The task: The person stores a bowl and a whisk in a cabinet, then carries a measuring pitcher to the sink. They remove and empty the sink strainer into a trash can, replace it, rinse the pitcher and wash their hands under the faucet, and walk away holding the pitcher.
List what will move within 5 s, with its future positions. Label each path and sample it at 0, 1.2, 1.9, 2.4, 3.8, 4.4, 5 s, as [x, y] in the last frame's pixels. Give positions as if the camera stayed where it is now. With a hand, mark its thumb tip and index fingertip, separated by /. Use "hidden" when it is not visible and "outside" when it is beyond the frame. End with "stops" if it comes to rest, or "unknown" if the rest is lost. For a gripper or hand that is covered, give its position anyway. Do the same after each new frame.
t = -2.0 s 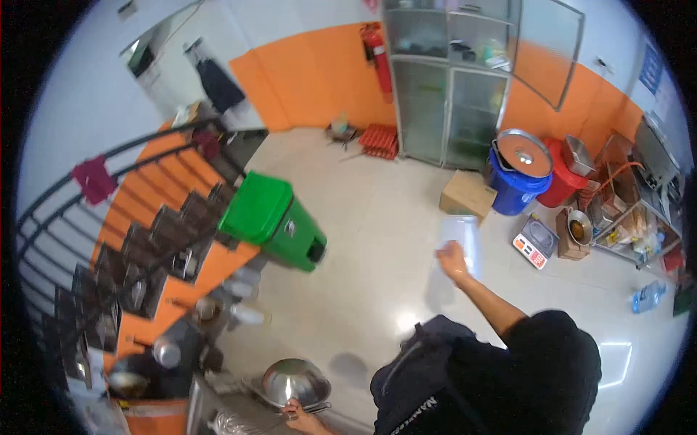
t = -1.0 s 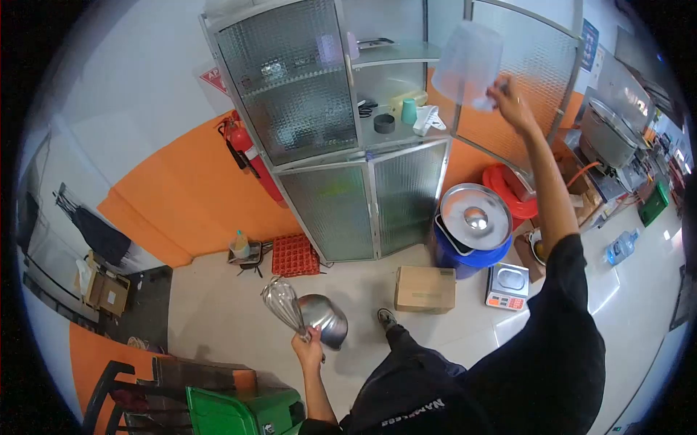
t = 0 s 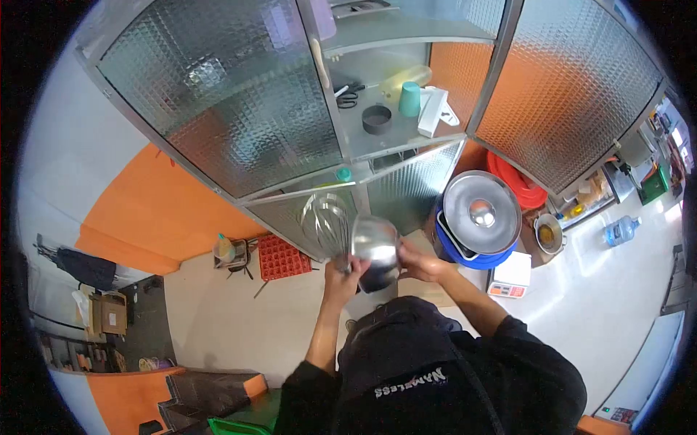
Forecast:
translucent plastic measuring pitcher: [479, 13] [479, 13] [479, 13] [479, 13] [479, 13] [479, 13] outside
stainless steel mixing bowl: [376, 252] [367, 110] [373, 115] stops
metal balloon whisk: [330, 231] [273, 309] [367, 197] [456, 211] [241, 123] [248, 102] hidden
textured glass cabinet door with white handle: [223, 96] [223, 96] [223, 96] [223, 96] [120, 241] [150, 173] [241, 75]
left hand: [363, 262]/[356, 271] [308, 319]/[308, 322] [386, 234]/[386, 232] [370, 128]/[359, 123] [172, 317]/[173, 286] [253, 224]/[263, 227] [325, 86]/[325, 67]
right hand: [402, 250]/[391, 238] [390, 116]/[391, 116] [417, 195]/[397, 192] [454, 249]/[454, 257] [275, 152]/[270, 136] [342, 112]/[338, 99] [463, 5]/[477, 1]

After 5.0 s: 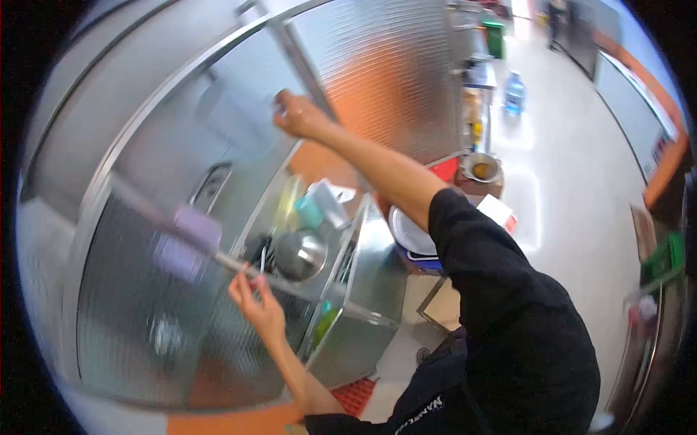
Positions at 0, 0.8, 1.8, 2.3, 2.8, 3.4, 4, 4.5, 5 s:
translucent plastic measuring pitcher: [237, 115] outside hidden hidden hidden hidden hidden hidden hidden
left hand: [261, 278]/[245, 265] [529, 288]/[529, 275] unknown
right hand: [276, 116]/[282, 101] outside unknown

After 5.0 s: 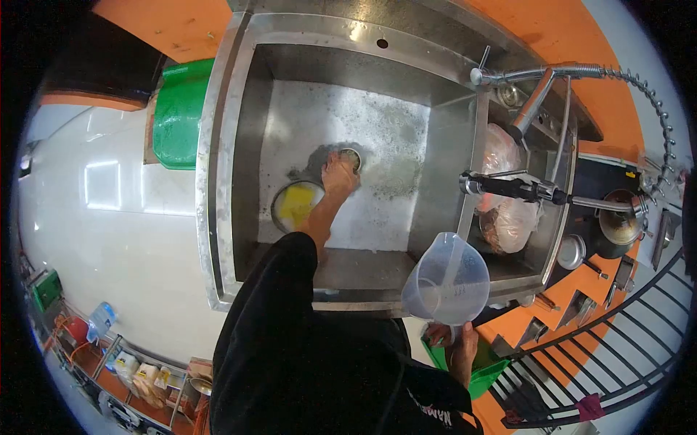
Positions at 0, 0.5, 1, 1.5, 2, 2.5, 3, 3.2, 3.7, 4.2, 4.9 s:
translucent plastic measuring pitcher: [446, 282] [450, 293] [451, 303] [465, 323] [473, 335] [472, 336] [472, 338] [473, 337] [432, 348] [331, 359] [328, 360]
round metal sink strainer: [347, 161] [347, 165] [359, 169] [397, 203] [427, 241] [421, 221] [420, 223] [413, 225] [347, 153] [203, 109] [240, 109]
left hand: [356, 176]/[345, 157] [351, 183]/[345, 168] [362, 189]/[354, 170] [393, 222]/[394, 197] [423, 258]/[416, 240] [417, 237]/[409, 213] [417, 240]/[411, 219] [411, 242]/[410, 211] [347, 178]/[345, 120] [204, 143]/[202, 64] [236, 152]/[244, 50]
right hand: [469, 323]/[441, 322] [470, 333]/[442, 347] [468, 341]/[441, 353] [470, 353]/[452, 355] [475, 361]/[458, 364] [474, 362]/[456, 365] [471, 365]/[453, 368] [472, 364]/[455, 368] [431, 376]/[409, 377] [331, 386]/[312, 377] [322, 389]/[305, 378]

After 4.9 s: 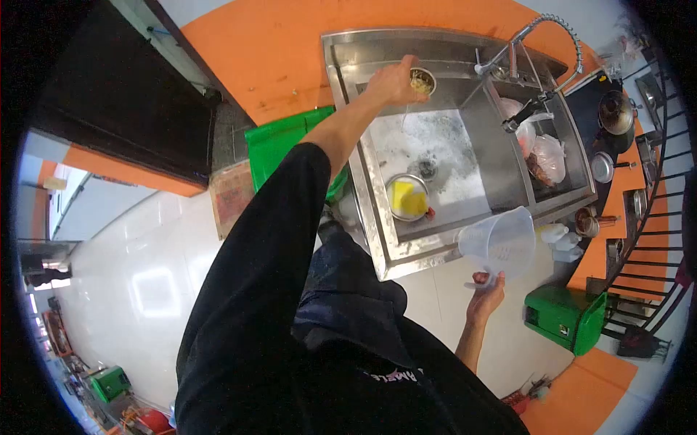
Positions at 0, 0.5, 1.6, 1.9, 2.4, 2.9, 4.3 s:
translucent plastic measuring pitcher: [498, 241] [498, 240] [492, 217] [477, 184] [453, 173] [437, 157] [544, 240]
round metal sink strainer: [420, 83] [427, 101] [331, 90] [294, 135] [284, 165] [283, 169] [436, 161]
left hand: [424, 100]/[412, 61] [421, 114]/[423, 91] [339, 108]/[325, 80] [298, 150]/[292, 128] [292, 179]/[278, 171] [291, 183]/[279, 175] [436, 176]/[429, 153]
right hand: [504, 275]/[487, 276] [500, 274]/[485, 273] [504, 246]/[489, 249] [490, 208]/[477, 211] [466, 189]/[463, 194] [449, 176]/[442, 183] [555, 274]/[544, 273]

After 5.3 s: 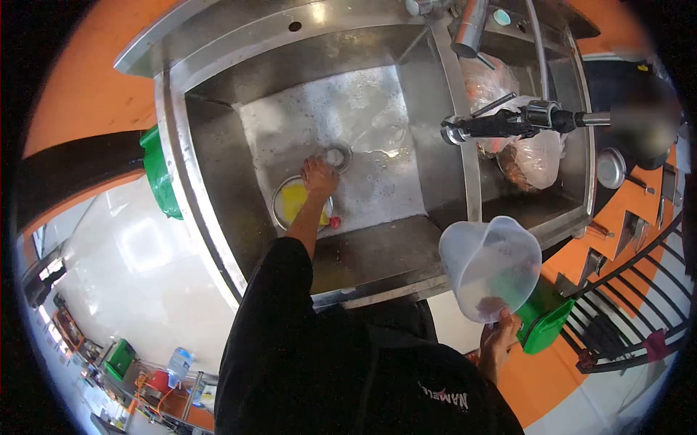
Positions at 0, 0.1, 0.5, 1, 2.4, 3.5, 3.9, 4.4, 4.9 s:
translucent plastic measuring pitcher: [490, 268] [485, 265] [465, 258] [392, 181] [395, 87] [397, 96] [355, 234] [338, 272] [348, 192]
left hand: [334, 173]/[319, 157] [336, 168]/[325, 153] [413, 33]/[414, 1] [417, 64]/[421, 49] [409, 95]/[410, 89] [291, 274]/[293, 264] [316, 214]/[324, 215] [346, 215]/[355, 211] [324, 232]/[320, 225]
right hand: [504, 311]/[491, 309] [497, 307]/[484, 305] [481, 301]/[466, 300] [424, 215]/[413, 219] [421, 119]/[414, 122] [423, 106]/[425, 115] [371, 239]/[394, 235] [354, 330]/[362, 328] [379, 195]/[384, 203]

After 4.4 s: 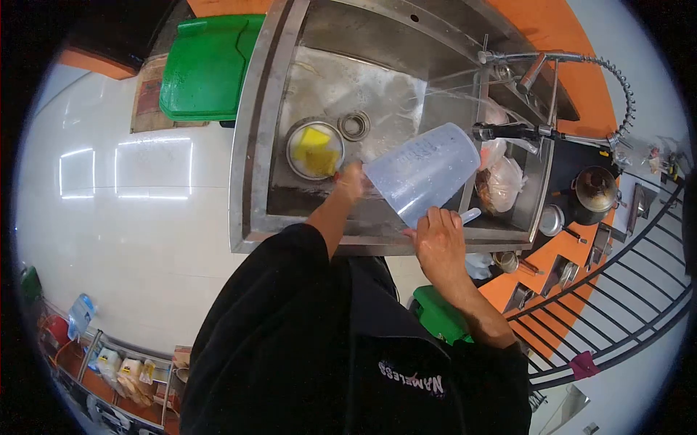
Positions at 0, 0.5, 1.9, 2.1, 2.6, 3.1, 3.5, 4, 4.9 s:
translucent plastic measuring pitcher: [423, 172] [417, 133] [420, 134] [421, 147] [439, 147] [428, 129] [436, 109] [462, 98] [463, 100]
left hand: [369, 166]/[374, 168] [353, 170]/[344, 166] [377, 167]/[383, 163] [390, 166]/[401, 163] [418, 169]/[419, 168] [347, 200]/[345, 190] [341, 212]/[337, 202] [345, 211]/[342, 203] [343, 212]/[342, 206]
right hand: [409, 234]/[423, 228] [442, 142]/[439, 151] [437, 159]/[435, 154] [449, 190]/[450, 181] [462, 194]/[467, 186] [440, 135]/[436, 137] [448, 139]/[463, 124] [464, 123]/[481, 114] [468, 122]/[482, 116]

